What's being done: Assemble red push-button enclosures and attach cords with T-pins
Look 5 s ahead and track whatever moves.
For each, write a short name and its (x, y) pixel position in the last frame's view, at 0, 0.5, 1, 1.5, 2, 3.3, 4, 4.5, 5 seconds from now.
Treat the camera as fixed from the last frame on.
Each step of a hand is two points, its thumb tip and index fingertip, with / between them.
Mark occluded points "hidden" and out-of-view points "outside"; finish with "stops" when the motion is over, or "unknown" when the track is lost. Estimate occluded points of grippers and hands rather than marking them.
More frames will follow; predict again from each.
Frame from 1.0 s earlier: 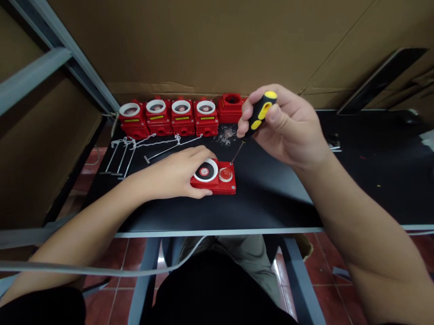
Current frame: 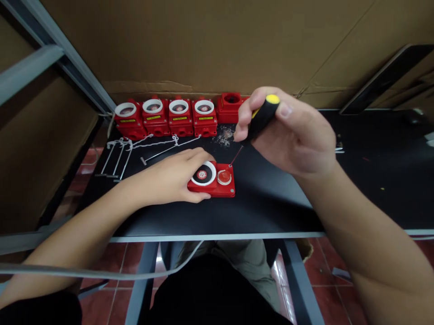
black and yellow screwdriver: (256, 125) (255, 129) (261, 133) (268, 131) (259, 129) (257, 133) (260, 127) (256, 130) (260, 138)
right hand: (273, 98)/(250, 110) (256, 126)/(259, 110) (260, 120)/(268, 118) (295, 98)/(261, 122) (258, 130)/(271, 113) (256, 126)/(264, 110) (272, 79)/(243, 71) (266, 114)/(258, 99) (260, 146)/(277, 111)

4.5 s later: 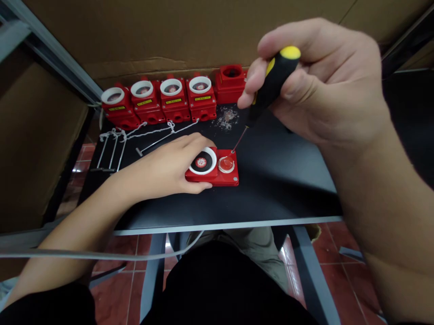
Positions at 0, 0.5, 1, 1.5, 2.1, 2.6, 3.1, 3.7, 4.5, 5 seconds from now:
black and yellow screwdriver: (263, 97) (268, 109) (270, 103) (272, 97) (272, 104) (271, 102) (274, 97) (272, 102) stops
right hand: (277, 71)/(265, 50) (269, 119)/(291, 70) (254, 120)/(286, 68) (268, 115)/(268, 54) (259, 115)/(272, 77) (246, 130)/(299, 80) (254, 114)/(273, 65) (279, 110)/(253, 74) (254, 114)/(274, 81) (260, 117)/(303, 71)

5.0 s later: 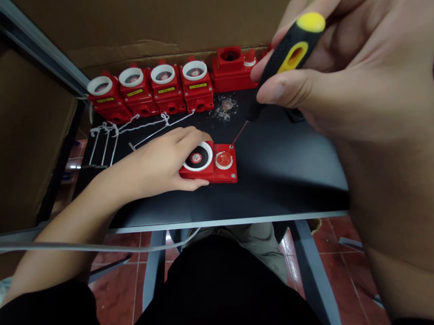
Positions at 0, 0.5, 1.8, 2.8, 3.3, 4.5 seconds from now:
red push-button enclosure with white ring: (209, 162) (209, 162) (209, 162) (210, 174) (214, 168) (215, 158)
black and yellow screwdriver: (271, 79) (272, 78) (311, 56) (219, 135) (225, 124) hidden
left hand: (205, 179)/(211, 146) (204, 178)/(212, 147) (199, 176)/(205, 140) (191, 181)/(222, 154) (208, 185)/(220, 155) (211, 172)/(217, 134)

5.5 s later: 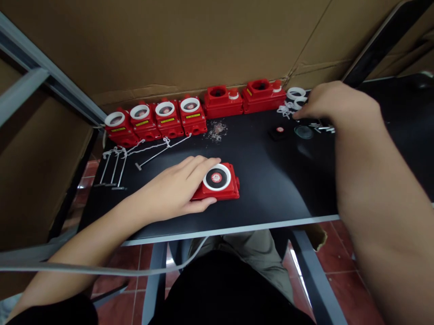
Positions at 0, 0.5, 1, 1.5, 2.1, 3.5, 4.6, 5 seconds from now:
red push-button enclosure with white ring: (215, 181) (210, 178) (201, 174) stops
black and yellow screwdriver: hidden (292, 86) (238, 144) (234, 144) (233, 148) (234, 148) (238, 110) (241, 108)
left hand: (213, 197)/(219, 165) (207, 193)/(212, 165) (203, 192)/(203, 163) (201, 188)/(204, 160) stops
right hand: (288, 116)/(301, 111) (280, 100)/(274, 92) (219, 159)/(218, 160) (218, 157)/(217, 161) (216, 159)/(221, 163) (223, 159)/(217, 161) (235, 95)/(229, 102) (241, 88)/(233, 95)

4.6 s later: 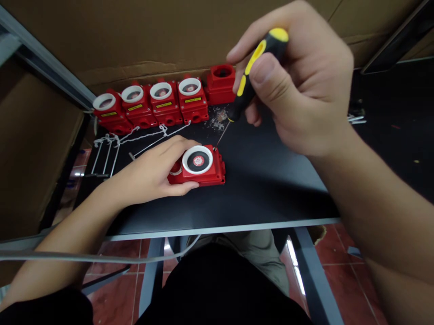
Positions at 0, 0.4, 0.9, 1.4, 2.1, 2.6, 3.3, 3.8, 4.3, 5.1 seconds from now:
red push-button enclosure with white ring: (197, 166) (197, 166) (197, 165) (196, 166) (197, 166) (197, 166) (196, 165) (211, 162) (231, 158) (232, 156)
black and yellow screwdriver: (247, 88) (251, 83) (248, 86) (247, 88) (241, 89) (246, 84) (263, 100) (274, 83) (269, 76) (312, 73)
small metal screw: (214, 150) (214, 150) (214, 150) (214, 150) (214, 150) (214, 150) (214, 150) (232, 145) (253, 141) (256, 141)
left hand: (199, 183)/(202, 152) (199, 183)/(203, 153) (199, 184)/(203, 152) (200, 184)/(203, 153) (200, 183)/(203, 152) (197, 183)/(202, 152) (199, 185)/(202, 151) (214, 181)/(214, 155) (230, 175)/(237, 149) (236, 179)/(237, 147)
right hand: (245, 64)/(235, 75) (254, 52)/(242, 63) (237, 67)/(235, 64) (244, 72)/(227, 65) (244, 66)/(221, 38) (245, 59)/(236, 42) (215, 90)/(263, 91) unknown

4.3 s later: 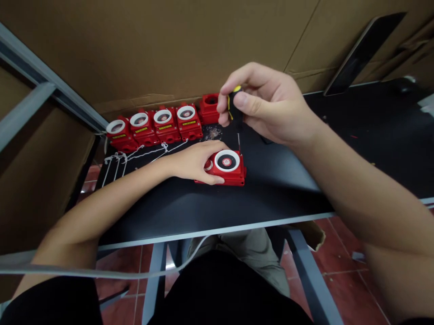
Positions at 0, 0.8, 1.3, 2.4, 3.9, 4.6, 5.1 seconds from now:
black and yellow screwdriver: (237, 116) (260, 115) (278, 109) (277, 116) (269, 113) (274, 116) (274, 117)
right hand: (232, 86)/(228, 94) (266, 97)/(263, 94) (282, 65)/(262, 99) (280, 93)/(292, 89) (275, 98)/(260, 79) (275, 97)/(292, 79) (293, 111)/(283, 102)

